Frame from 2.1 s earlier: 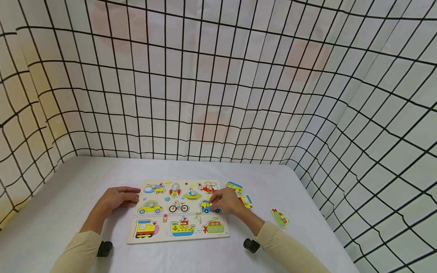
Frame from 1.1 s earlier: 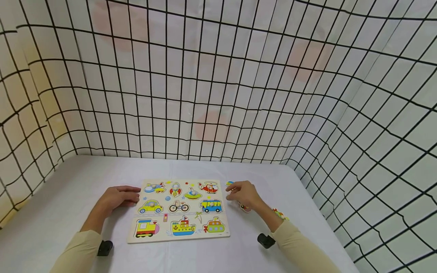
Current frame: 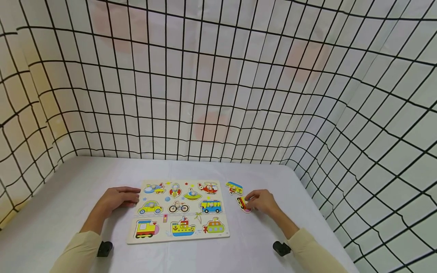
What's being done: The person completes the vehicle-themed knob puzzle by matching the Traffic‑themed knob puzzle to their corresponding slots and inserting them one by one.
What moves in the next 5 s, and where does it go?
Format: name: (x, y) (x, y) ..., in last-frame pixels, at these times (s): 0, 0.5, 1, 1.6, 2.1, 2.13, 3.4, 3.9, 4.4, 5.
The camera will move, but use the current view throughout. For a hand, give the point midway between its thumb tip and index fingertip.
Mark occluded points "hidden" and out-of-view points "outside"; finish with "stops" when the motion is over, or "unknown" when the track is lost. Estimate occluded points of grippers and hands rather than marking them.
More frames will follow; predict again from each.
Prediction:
red and yellow train puzzle piece: (244, 203) (245, 203) (244, 203) (229, 199) (201, 206) (199, 206) (169, 221) (148, 227) (146, 228) (144, 229)
right hand: (249, 202) (248, 203) (249, 203) (232, 197) (205, 204) (203, 205) (172, 221) (158, 225) (152, 227) (149, 228)

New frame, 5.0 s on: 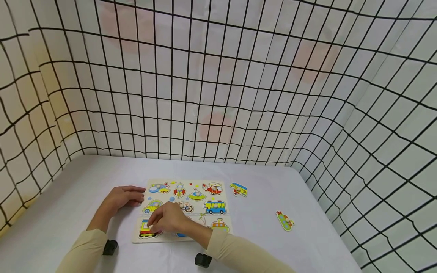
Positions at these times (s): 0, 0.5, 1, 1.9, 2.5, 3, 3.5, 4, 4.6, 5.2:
yellow and blue ship puzzle piece: (238, 190) (238, 190) (238, 190) (238, 189) (238, 189) (238, 189) (238, 189) (238, 192) (229, 199) (214, 208)
right hand: (153, 228) (154, 225) (179, 205) (227, 181) (241, 185) (241, 189) (240, 190) (239, 191) (230, 195) (217, 203)

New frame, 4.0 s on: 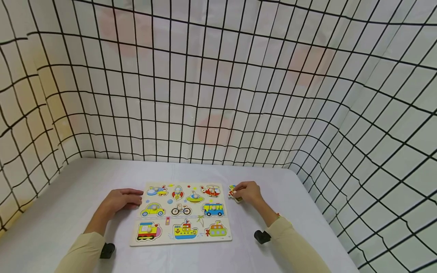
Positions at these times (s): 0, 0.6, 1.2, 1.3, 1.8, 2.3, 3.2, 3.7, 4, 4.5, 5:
yellow and blue ship puzzle piece: (236, 193) (227, 200) (212, 210) (208, 212) (195, 222) (194, 223) (186, 229) stops
right hand: (237, 193) (228, 197) (215, 205) (211, 207) (198, 217) (197, 217) (191, 225) (187, 228) (187, 228) (190, 222) (216, 202)

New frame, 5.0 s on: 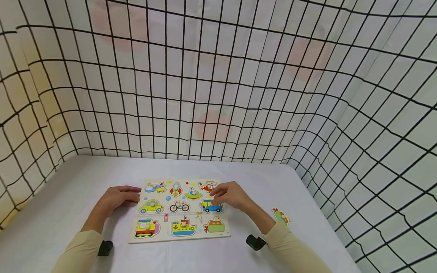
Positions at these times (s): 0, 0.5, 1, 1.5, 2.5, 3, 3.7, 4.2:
green and yellow submarine puzzle piece: (281, 217) (281, 217) (281, 217) (281, 217) (279, 218) (259, 213) (226, 219) (215, 226)
right hand: (214, 199) (243, 195) (268, 198) (281, 212) (283, 216) (262, 211) (229, 216) (219, 223)

